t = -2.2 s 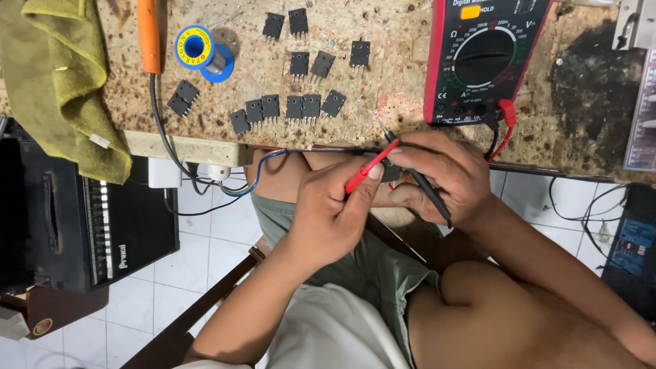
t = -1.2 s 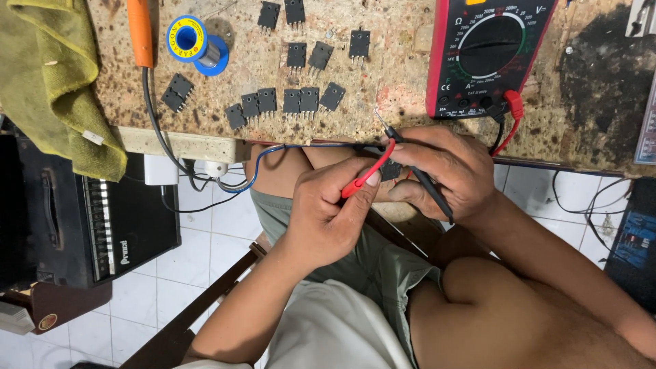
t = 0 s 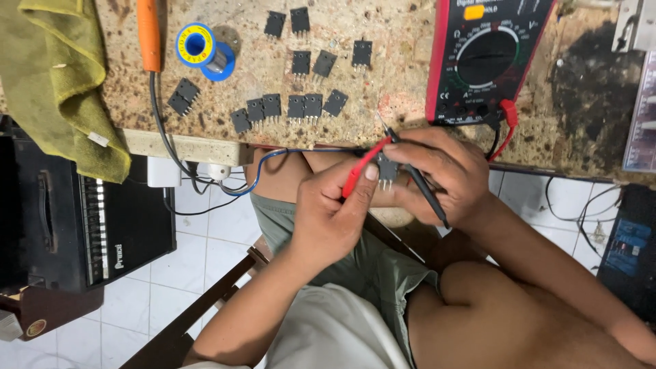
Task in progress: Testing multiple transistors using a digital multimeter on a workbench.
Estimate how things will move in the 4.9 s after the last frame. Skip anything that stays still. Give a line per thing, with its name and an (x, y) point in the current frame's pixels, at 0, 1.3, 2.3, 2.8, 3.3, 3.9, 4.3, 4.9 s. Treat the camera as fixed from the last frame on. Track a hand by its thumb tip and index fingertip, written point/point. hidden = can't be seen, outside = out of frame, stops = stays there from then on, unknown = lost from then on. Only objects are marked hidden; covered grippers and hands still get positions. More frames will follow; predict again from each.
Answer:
red multimeter probe: (358, 171) (283, 219) (306, 194) stops
black multimeter probe: (417, 177) (372, 145) (402, 167) (404, 170) (409, 170) (414, 170) (414, 169) (406, 167)
black three-legged transistor: (387, 167) (357, 113) stops
left hand: (371, 166)/(369, 201) (289, 210)/(303, 184) (342, 161)/(346, 155) (341, 159)/(349, 155) (344, 161)/(350, 158) (348, 162)/(354, 159) (349, 162)/(355, 159) (344, 158)/(347, 155)
right hand: (383, 186)/(387, 145) (360, 142)/(348, 131) (394, 169)/(380, 155) (391, 171)/(383, 156) (397, 169)/(390, 156) (396, 168)/(389, 156) (397, 166)/(389, 156) (392, 165)/(382, 152)

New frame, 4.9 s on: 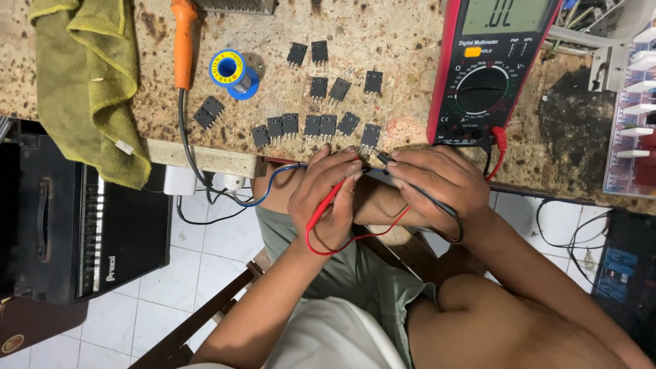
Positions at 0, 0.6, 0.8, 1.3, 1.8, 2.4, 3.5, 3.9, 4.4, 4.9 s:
red multimeter probe: (326, 203) (326, 203) (327, 202) (327, 204) (325, 205) (304, 216) (296, 284) (296, 283) (316, 248) (269, 78)
black multimeter probe: (412, 182) (412, 183) (412, 183) (412, 185) (410, 184) (391, 153) (462, 182) (461, 180) (404, 198) (399, 172)
black three-legged transistor: (370, 135) (370, 135) (370, 135) (370, 135) (370, 135) (368, 138) (369, 207) (368, 208) (359, 203) (309, 70)
left hand: (357, 172)/(360, 169) (358, 172)/(361, 169) (358, 172)/(361, 169) (358, 173)/(362, 168) (358, 174)/(362, 169) (323, 182)/(330, 169) (350, 233)/(358, 215) (349, 235)/(358, 216) (346, 205)/(356, 210) (304, 71)/(302, 63)
right hand: (400, 180)/(391, 168) (398, 180)/(389, 170) (397, 181)/(388, 171) (398, 181)/(389, 173) (399, 184)/(388, 172) (362, 156)/(363, 132) (391, 245)/(433, 208) (390, 241)/(433, 205) (363, 229)/(380, 215) (361, 198)/(378, 172)

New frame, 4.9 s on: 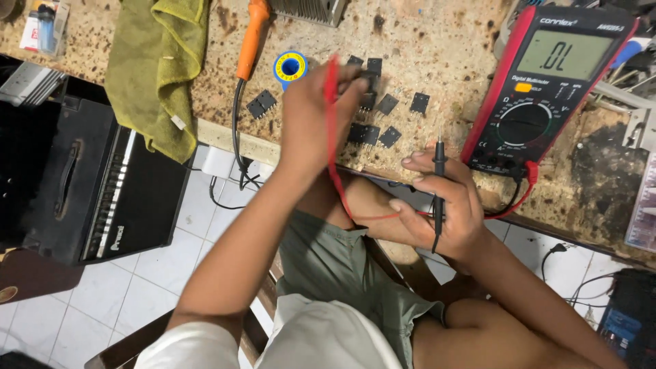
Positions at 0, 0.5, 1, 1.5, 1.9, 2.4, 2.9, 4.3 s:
red multimeter probe: (331, 82) (385, 50) (297, 138) (311, 210) (337, 205) (351, 209) (323, 217) (353, 200)
black multimeter probe: (439, 187) (441, 190) (450, 183) (408, 150) (436, 164) (452, 172) (421, 185) (443, 196)
black three-legged transistor: (367, 82) (393, 65) (385, 62) stops
black three-legged transistor: (390, 136) (390, 136) (390, 136) (386, 137) (399, 153) (398, 174) (403, 146) (404, 145)
left hand: (365, 81)/(362, 74) (384, 65)/(387, 64) (324, 103)/(363, 112) (315, 189)/(347, 180) (354, 176)/(369, 162) (388, 183)/(391, 165) (332, 194)/(352, 171) (385, 179)/(391, 179)
right hand: (398, 205)/(420, 183) (406, 201)/(421, 188) (418, 185)/(428, 178) (384, 151)/(395, 140) (411, 152)/(417, 152) (415, 159)/(434, 163) (404, 164)/(410, 178) (425, 180)/(418, 172)

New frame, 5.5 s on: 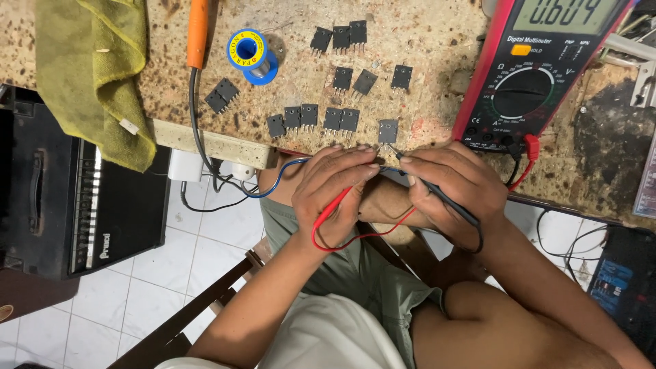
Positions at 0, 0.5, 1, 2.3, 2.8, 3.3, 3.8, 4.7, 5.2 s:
red multimeter probe: (333, 205) (334, 205) (331, 201) (339, 225) (378, 220) (417, 220) (411, 219) (402, 216) (399, 216)
black multimeter probe: (436, 190) (436, 190) (445, 191) (431, 189) (440, 209) (470, 197) (464, 196) (457, 197) (454, 197)
black three-legged transistor: (387, 131) (387, 131) (387, 131) (387, 131) (387, 131) (358, 119) (322, 104) (322, 36) (309, 29)
left hand: (368, 174)/(377, 173) (369, 174)/(377, 173) (370, 173)/(374, 170) (382, 196)/(383, 190) (404, 209)/(400, 179) (401, 146)/(407, 117) (333, 115)/(324, 78) (280, 48)/(318, 6) (333, 126)/(343, 86)
right hand: (412, 173)/(402, 165) (412, 174)/(400, 166) (420, 172)/(408, 162) (404, 187)/(401, 170) (426, 211)/(414, 195) (446, 194)/(451, 192) (439, 189)/(448, 189) (435, 200)/(444, 189) (429, 199)/(439, 191)

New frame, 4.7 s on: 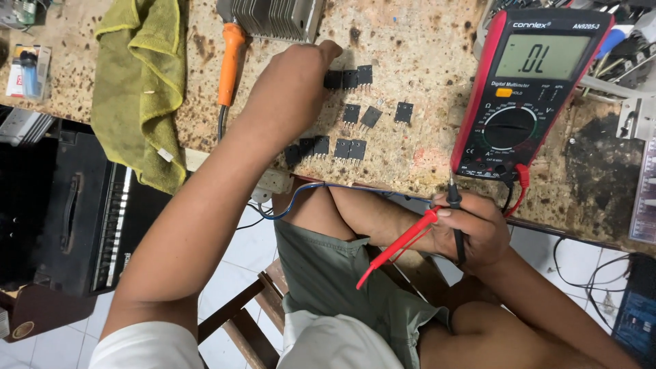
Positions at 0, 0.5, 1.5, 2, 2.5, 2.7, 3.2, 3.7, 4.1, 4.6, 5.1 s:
red multimeter probe: (406, 238) (404, 238) (354, 248) (314, 245) (316, 243) (316, 242) (319, 254) (346, 230) (348, 229) (346, 227) (288, 247)
black multimeter probe: (457, 220) (455, 220) (438, 213) (401, 174) (399, 174) (396, 173) (409, 197) (417, 209) (418, 209) (416, 207) (391, 180)
black three-legged transistor: (358, 150) (358, 150) (358, 150) (361, 159) (360, 162) (361, 161) (370, 183) (376, 196) (377, 197) (377, 195) (365, 168)
left hand: (298, 89)/(331, 55) (343, 155)/(351, 121) (370, 247)/(388, 227) (320, 237)/(341, 226) (323, 230)/(342, 221) (325, 229)/(344, 220) (329, 217)/(338, 206) (369, 209)/(378, 211) (369, 209)/(378, 213) (367, 207)/(378, 213) (282, 235)/(322, 229)
right hand: (437, 223)/(445, 213) (432, 222)/(441, 215) (416, 215)/(421, 201) (375, 175)/(388, 165) (374, 173)/(388, 163) (370, 176)/(386, 162) (375, 206)/(401, 196) (384, 218)/(418, 217) (386, 220)/(416, 221) (385, 219)/(414, 221) (364, 183)/(381, 175)

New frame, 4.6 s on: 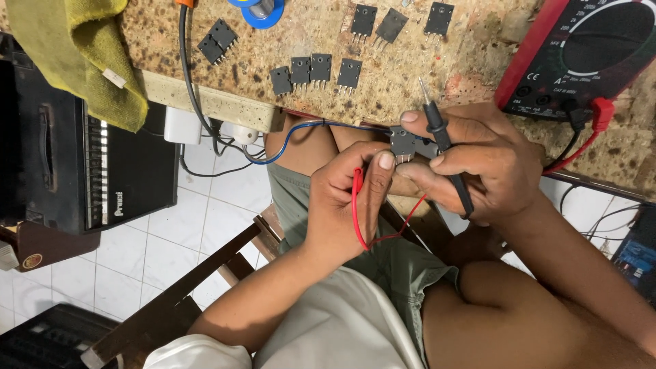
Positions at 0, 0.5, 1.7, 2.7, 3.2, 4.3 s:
red multimeter probe: (358, 182) (280, 213) (330, 164) (333, 164) (332, 161) (338, 159)
black multimeter probe: (448, 157) (422, 120) (454, 147) (462, 147) (468, 145) (468, 141)
black three-legged transistor: (403, 141) (390, 100) (393, 90) stops
left hand: (388, 157)/(400, 164) (270, 198)/(326, 187) (354, 142)/(364, 144) (356, 143)/(367, 143) (356, 141)/(366, 142) (364, 140)/(372, 143)
right hand: (405, 170)/(442, 174) (384, 123)/(409, 113) (428, 136)/(418, 125) (433, 133)/(424, 123) (437, 132)/(429, 120) (436, 131)/(430, 118)

